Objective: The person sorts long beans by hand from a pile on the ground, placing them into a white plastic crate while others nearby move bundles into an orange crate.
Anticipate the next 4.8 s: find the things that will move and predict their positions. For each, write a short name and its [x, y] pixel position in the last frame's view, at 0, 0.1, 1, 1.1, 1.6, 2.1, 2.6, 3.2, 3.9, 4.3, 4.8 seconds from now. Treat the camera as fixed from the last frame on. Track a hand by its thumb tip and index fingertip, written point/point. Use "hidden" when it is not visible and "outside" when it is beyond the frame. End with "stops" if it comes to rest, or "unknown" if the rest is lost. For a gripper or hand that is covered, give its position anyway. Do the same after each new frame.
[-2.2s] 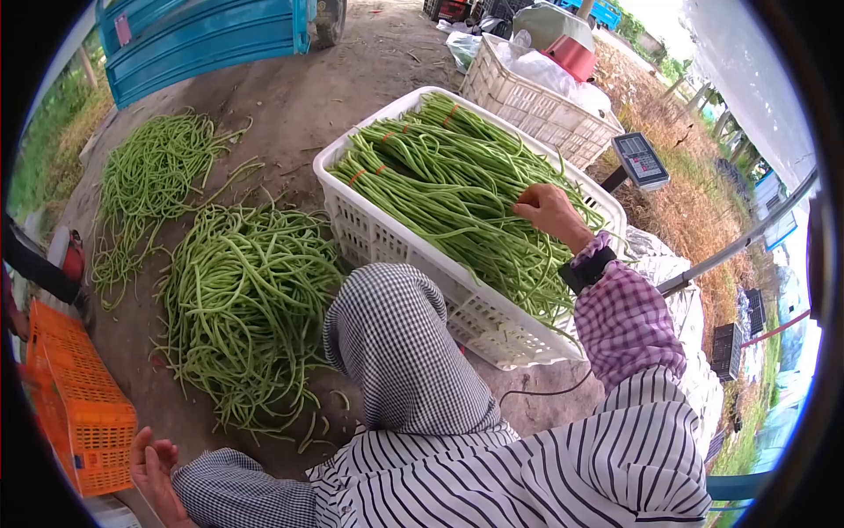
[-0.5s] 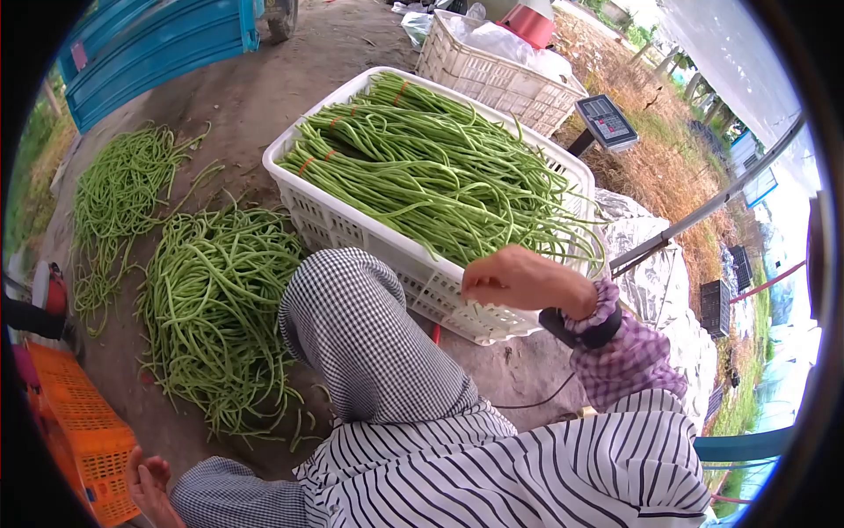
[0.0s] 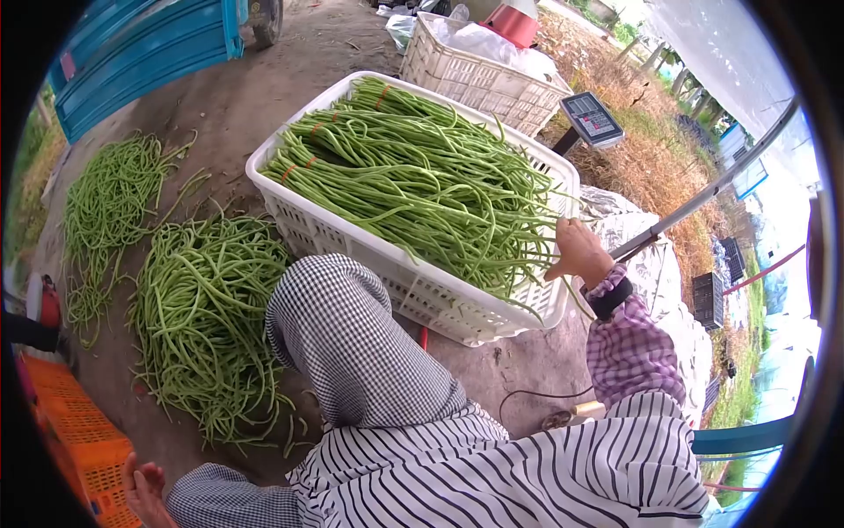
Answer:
right hand: [547, 281]/[560, 240] [555, 260]/[569, 218] [544, 234]/[536, 229] [543, 242]/[533, 237] [518, 175]/[519, 169] [507, 173]/[512, 173] [521, 183]/[523, 182] [531, 186]/[530, 182] [501, 217]/[496, 210] [460, 279]/[455, 270] [534, 217]/[538, 210]

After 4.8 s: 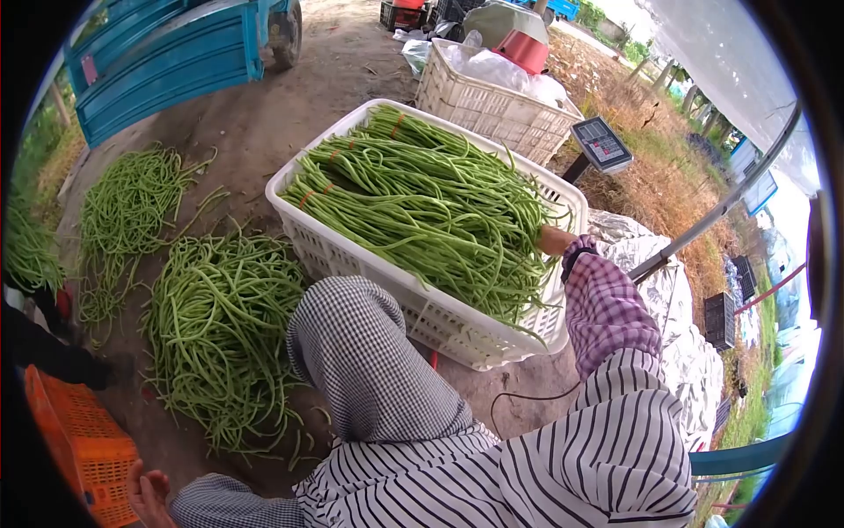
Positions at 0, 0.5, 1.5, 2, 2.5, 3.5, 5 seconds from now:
bundled green long beans: [422, 205] [424, 208] [395, 206] [396, 198] [412, 193] [416, 216] [436, 208]
right hand: [543, 244]/[547, 237] [555, 172]/[556, 171] [443, 142]/[450, 129] [392, 194]/[397, 162] [389, 199]/[395, 169] [414, 202]/[417, 181] [621, 233]/[625, 235]

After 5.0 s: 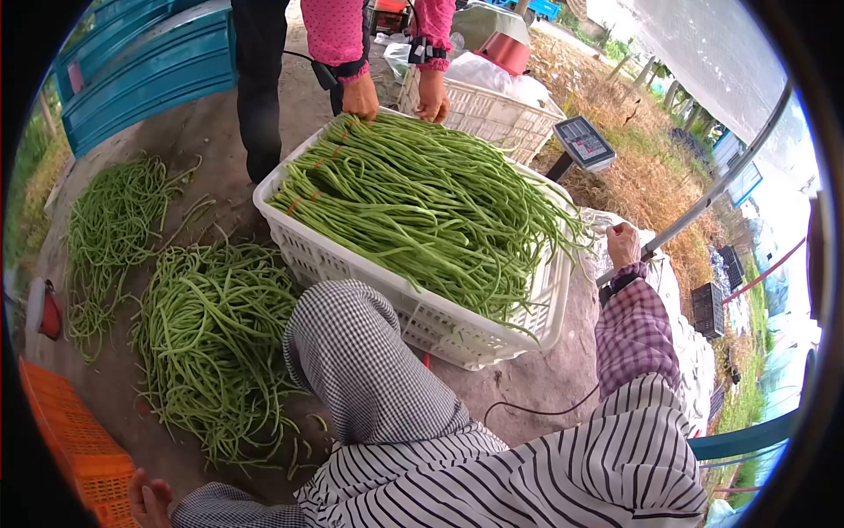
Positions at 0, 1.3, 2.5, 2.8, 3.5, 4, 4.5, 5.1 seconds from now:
right hand: [606, 229]/[610, 231] [540, 215]/[539, 217] [521, 220]/[529, 213] [523, 214]/[530, 209] [523, 208]/[526, 206] [526, 206]/[532, 205] [621, 229]/[627, 228] [571, 217]/[572, 216]

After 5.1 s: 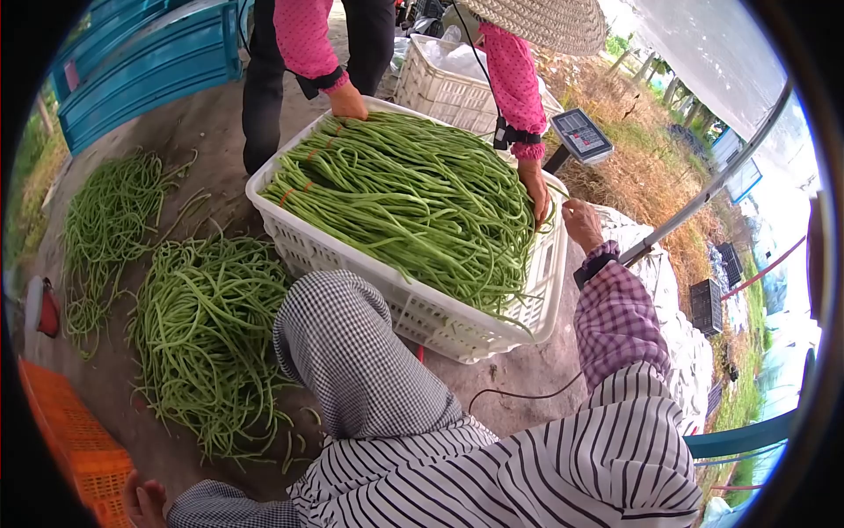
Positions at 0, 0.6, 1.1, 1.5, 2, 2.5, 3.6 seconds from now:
right hand: [567, 208]/[567, 207] [535, 247]/[540, 247] [533, 261]/[514, 253] [526, 262]/[523, 257] [553, 242]/[558, 235] [576, 266]/[574, 261] [519, 279]/[524, 279]

